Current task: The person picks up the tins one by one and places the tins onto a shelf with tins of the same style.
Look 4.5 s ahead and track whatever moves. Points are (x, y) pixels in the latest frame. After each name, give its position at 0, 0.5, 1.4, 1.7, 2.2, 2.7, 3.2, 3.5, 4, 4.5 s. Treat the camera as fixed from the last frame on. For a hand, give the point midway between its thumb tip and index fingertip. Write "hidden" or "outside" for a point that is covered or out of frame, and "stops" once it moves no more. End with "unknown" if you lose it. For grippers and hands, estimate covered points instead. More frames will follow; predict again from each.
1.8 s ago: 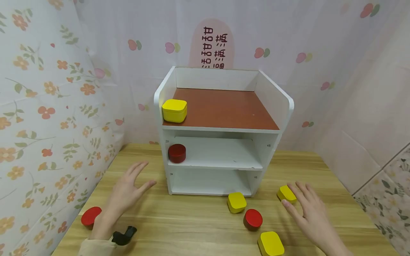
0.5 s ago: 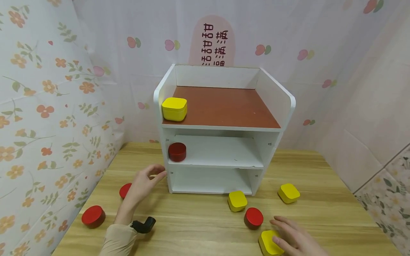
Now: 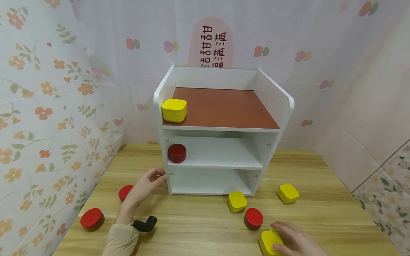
yellow square tin: (270, 243) (271, 245) (269, 229) (261, 224) (251, 197) (236, 155) (220, 138) (212, 126) (210, 117) (207, 112)
right hand: (274, 236) (273, 243) (269, 232) (261, 227) (252, 199) (237, 159) (221, 140) (213, 128) (209, 118) (207, 112)

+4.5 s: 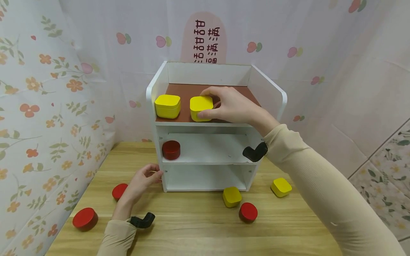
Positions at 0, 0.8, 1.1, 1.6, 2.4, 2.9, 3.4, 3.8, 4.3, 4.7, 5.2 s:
right hand: (201, 107) (198, 105) (197, 103) (205, 95) (250, 116) (267, 150) (282, 163) (289, 169) (286, 174) (285, 179) (283, 184)

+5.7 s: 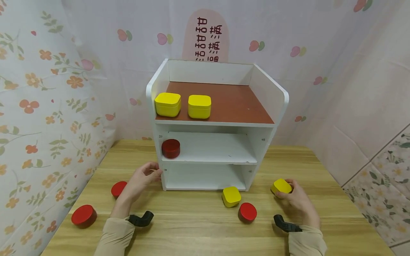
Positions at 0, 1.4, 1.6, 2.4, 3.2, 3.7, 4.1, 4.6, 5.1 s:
yellow square tin: (281, 188) (288, 181) (290, 180) (296, 175) (296, 170) (289, 168) (279, 165) (261, 143) (246, 115)
right hand: (283, 188) (291, 182) (292, 180) (299, 174) (298, 170) (291, 168) (280, 165) (262, 145) (246, 116)

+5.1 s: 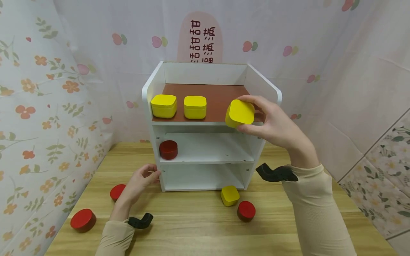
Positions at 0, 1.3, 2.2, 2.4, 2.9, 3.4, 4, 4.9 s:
yellow square tin: (240, 114) (229, 108) stops
right hand: (241, 115) (228, 106) (232, 98) (238, 97) (261, 125) (249, 164) (236, 188) (230, 197)

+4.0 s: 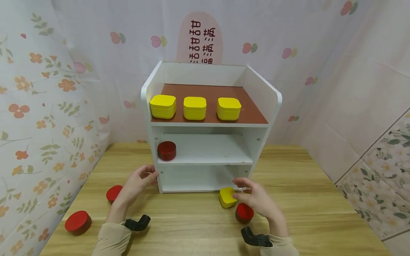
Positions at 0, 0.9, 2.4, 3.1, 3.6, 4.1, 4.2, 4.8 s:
yellow square tin: (227, 198) (228, 197) (241, 183) (255, 161) (263, 143) (264, 123) (264, 120) (260, 108)
right hand: (234, 190) (228, 199) (240, 185) (254, 163) (261, 144) (263, 126) (263, 123) (261, 110)

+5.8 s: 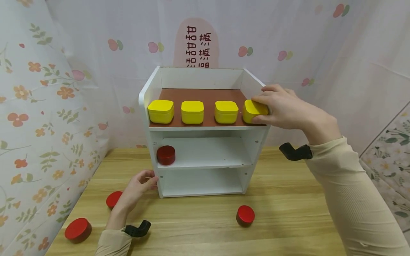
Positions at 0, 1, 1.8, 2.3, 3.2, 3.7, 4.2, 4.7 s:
right hand: (255, 112) (259, 102) (279, 126) (275, 155) (260, 191) (251, 205) (245, 210) (245, 216)

